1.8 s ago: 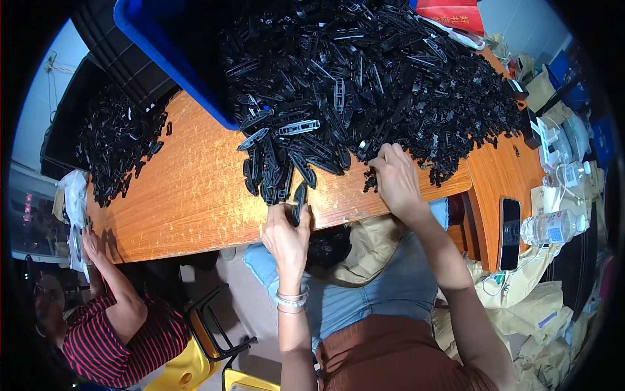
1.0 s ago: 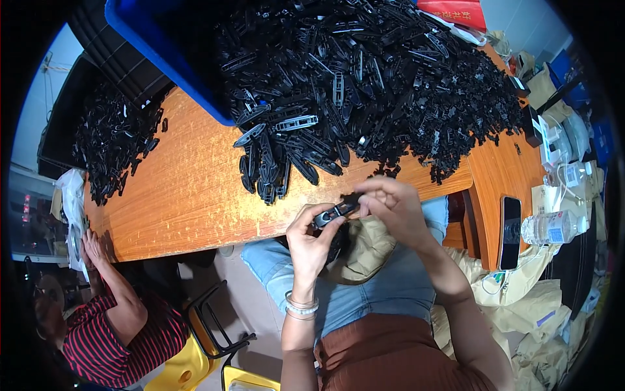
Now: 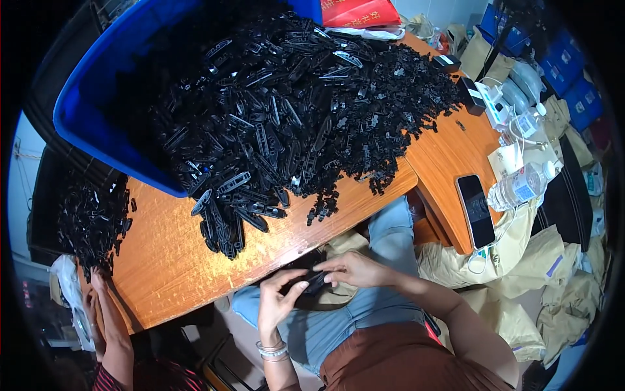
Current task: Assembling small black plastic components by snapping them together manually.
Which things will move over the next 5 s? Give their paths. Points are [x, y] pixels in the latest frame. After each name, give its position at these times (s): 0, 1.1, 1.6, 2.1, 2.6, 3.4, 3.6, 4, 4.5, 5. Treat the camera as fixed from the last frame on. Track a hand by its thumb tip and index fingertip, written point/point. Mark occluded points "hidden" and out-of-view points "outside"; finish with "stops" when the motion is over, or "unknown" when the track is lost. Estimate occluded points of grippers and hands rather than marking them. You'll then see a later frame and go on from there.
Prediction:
black oval plastic shell: [268, 210] [268, 210] [268, 210] [268, 210] [283, 217] [313, 259] [307, 262] [310, 268] hidden hidden
small black plastic clip: hidden hidden hidden hidden [340, 199] [310, 251] [318, 256] hidden hidden hidden
black oval plastic shell: [252, 219] [252, 219] [252, 219] [252, 219] [252, 219] [252, 219] [252, 219] [252, 219] [255, 233] [274, 247]
small black plastic clip: hidden hidden hidden hidden hidden hidden hidden hidden [312, 218] [305, 206]
left hand: [300, 280]/[300, 271] [170, 292]/[176, 278] [63, 347]/[59, 341] outside [279, 226]/[276, 209] [320, 263]/[304, 242] [319, 263]/[311, 251] [316, 269]/[312, 260] [267, 226]/[252, 226] [274, 251]/[273, 243]
right hand: [327, 274]/[316, 267] [369, 157]/[364, 147] [355, 172]/[355, 168] [355, 177]/[357, 171] [346, 202]/[350, 200] [325, 248]/[322, 243] [328, 255]/[323, 250] [329, 267]/[320, 256] [319, 223]/[311, 219] [309, 203]/[298, 198]

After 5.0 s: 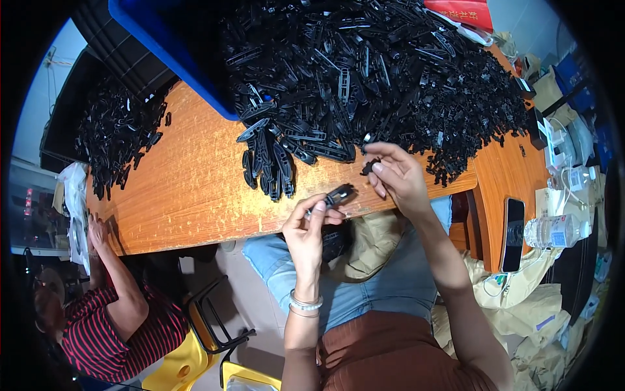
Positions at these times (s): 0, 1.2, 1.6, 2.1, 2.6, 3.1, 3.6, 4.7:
black oval plastic shell: [332, 199] [348, 230] [352, 233] [352, 240] hidden hidden hidden hidden
small black plastic clip: [371, 167] [359, 224] [367, 229] hidden hidden hidden hidden hidden
black oval plastic shell: hidden hidden hidden hidden [285, 170] [356, 214] [375, 226] hidden
small black plastic clip: hidden hidden hidden hidden hidden [374, 208] [367, 219] hidden
left hand: [321, 204]/[322, 195] [358, 232]/[356, 218] [353, 237]/[357, 225] [339, 221]/[336, 215] [291, 180]/[286, 172] [362, 221]/[359, 205] [372, 232]/[367, 205] [323, 163]/[324, 144]
right hand: [376, 166]/[367, 157] [371, 223]/[369, 219] [369, 237]/[365, 221] [365, 245]/[358, 234] [407, 173]/[407, 169] [387, 211]/[387, 204] [386, 219]/[382, 209] [405, 171]/[403, 162]

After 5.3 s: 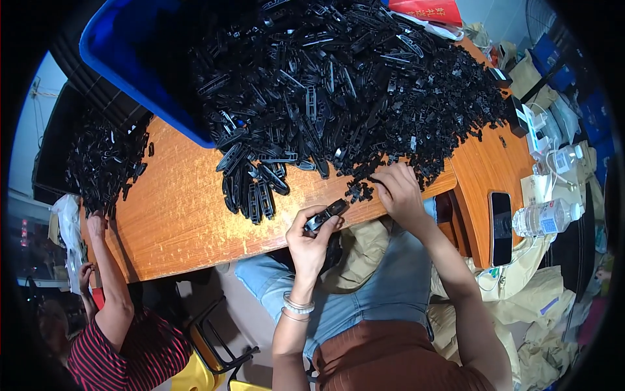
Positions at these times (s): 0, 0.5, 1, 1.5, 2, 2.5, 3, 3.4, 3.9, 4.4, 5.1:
black oval plastic shell: [325, 216] [337, 222] [346, 236] [342, 237] [335, 273] hidden hidden hidden hidden hidden hidden
small black plastic clip: [375, 179] [381, 188] [359, 231] [356, 232] hidden hidden hidden hidden hidden hidden hidden
black oval plastic shell: hidden hidden hidden hidden [253, 148] [291, 186] [333, 223] [341, 234] hidden hidden hidden
small black plastic clip: hidden hidden hidden hidden hidden [382, 166] [342, 219] [356, 229] hidden hidden hidden
black oval plastic shell: hidden hidden hidden hidden hidden hidden [295, 181] [295, 181] [289, 185] [317, 202] [333, 231]
small black plastic clip: hidden hidden hidden hidden hidden hidden hidden hidden hidden [369, 166] [346, 225]
left hand: [333, 219]/[325, 208] [341, 229]/[333, 216] [352, 242]/[349, 227] [345, 242]/[344, 229] [263, 167]/[262, 142] [296, 187]/[291, 176] [343, 229]/[340, 214] [344, 236]/[344, 227] [301, 180]/[288, 186] [317, 207]/[306, 200] [345, 234]/[337, 221]
right hand: [381, 183]/[379, 177] [390, 192]/[387, 185] [369, 226]/[368, 225] [358, 237]/[356, 228] [376, 215]/[369, 209] [388, 170]/[386, 160] [356, 223]/[352, 219] [357, 235]/[347, 218] [368, 189]/[360, 181] [370, 172]/[368, 165] [357, 226]/[353, 220]

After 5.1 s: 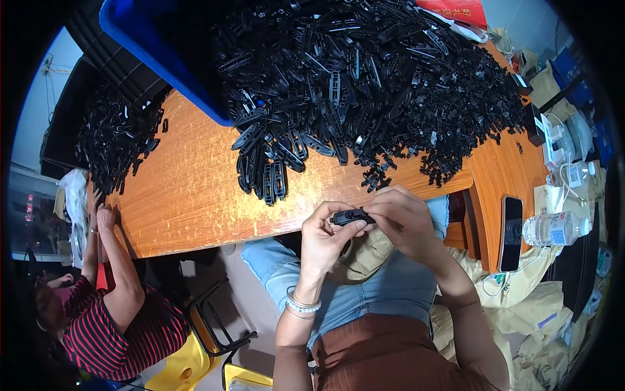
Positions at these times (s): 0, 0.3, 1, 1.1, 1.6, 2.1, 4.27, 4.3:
black oval plastic shell: hidden hidden hidden hidden [311, 167] [319, 184] hidden hidden
left hand: [360, 222]/[353, 207] [357, 224]/[352, 212] [284, 167]/[286, 143] [284, 165]/[288, 143] [305, 177]/[304, 167] [321, 192]/[316, 180] [309, 193]/[301, 188] [308, 192]/[299, 187]
right hand: [374, 214]/[371, 207] [372, 225]/[366, 210] [367, 175]/[361, 169] [367, 162]/[363, 156] [360, 161]/[357, 156] [367, 163]/[360, 156] [365, 159]/[368, 155] [366, 157]/[368, 153]

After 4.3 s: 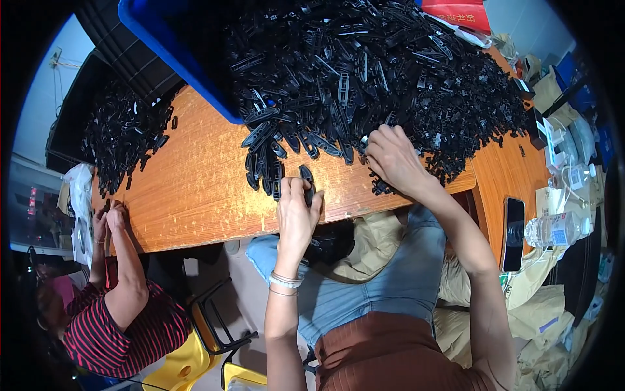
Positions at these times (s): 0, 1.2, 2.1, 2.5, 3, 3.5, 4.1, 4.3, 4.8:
black oval plastic shell: [308, 184] [338, 212] hidden hidden hidden hidden hidden hidden hidden
black oval plastic shell: hidden [278, 181] [281, 175] [313, 190] [350, 213] [356, 216] hidden hidden hidden
small black plastic clip: hidden hidden hidden [398, 166] [363, 209] [373, 213] hidden hidden hidden
black oval plastic shell: hidden hidden hidden [268, 174] [268, 174] [268, 174] [282, 176] [301, 179] [320, 189]
left hand: [315, 190]/[306, 185] [347, 216]/[347, 202] [287, 185]/[280, 180] [325, 195]/[314, 185] [360, 220]/[359, 204] [359, 223]/[360, 212] [282, 187]/[277, 185] [302, 191]/[294, 189] [318, 197]/[313, 189]
right hand: [372, 157]/[374, 154] [363, 207]/[357, 200] [391, 180]/[387, 174] [400, 166]/[404, 164] [379, 213]/[376, 207] [370, 219]/[361, 207] [374, 164]/[370, 159] [371, 162]/[370, 157] [379, 159]/[374, 153]

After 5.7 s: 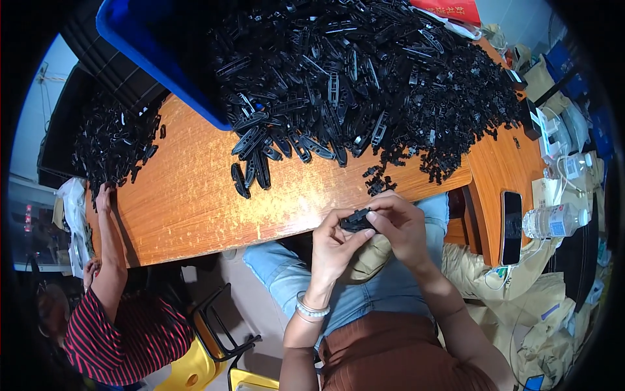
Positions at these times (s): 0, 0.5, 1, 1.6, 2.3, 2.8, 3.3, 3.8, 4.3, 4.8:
small black plastic clip: [362, 214] [367, 219] [372, 226] hidden hidden hidden hidden hidden hidden hidden
black oval plastic shell: [263, 169] [263, 169] [263, 169] [261, 168] [288, 199] [342, 220] [345, 236] hidden hidden hidden
small black plastic clip: hidden hidden hidden hidden [358, 180] [354, 215] [361, 230] hidden hidden hidden
black oval plastic shell: hidden hidden hidden hidden [257, 177] [257, 177] [257, 177] [273, 175] [336, 206] [351, 225]
small black plastic clip: hidden hidden hidden hidden hidden hidden hidden [390, 160] [395, 181] [365, 219]
left hand: [366, 229]/[354, 206] [363, 228]/[358, 214] [350, 229]/[354, 221] [270, 178]/[259, 170] [294, 205]/[282, 196] [349, 226]/[345, 213] [342, 240]/[345, 228] [273, 181]/[263, 175] [331, 206]/[334, 198] [358, 232]/[356, 212]
right hand: [370, 217]/[370, 210] [377, 225]/[378, 214] [368, 233]/[362, 223] [368, 171]/[366, 165] [369, 177]/[360, 172] [365, 215]/[361, 206] [362, 237]/[355, 223] [395, 162]/[395, 156] [405, 176]/[399, 167] [377, 217]/[374, 211]

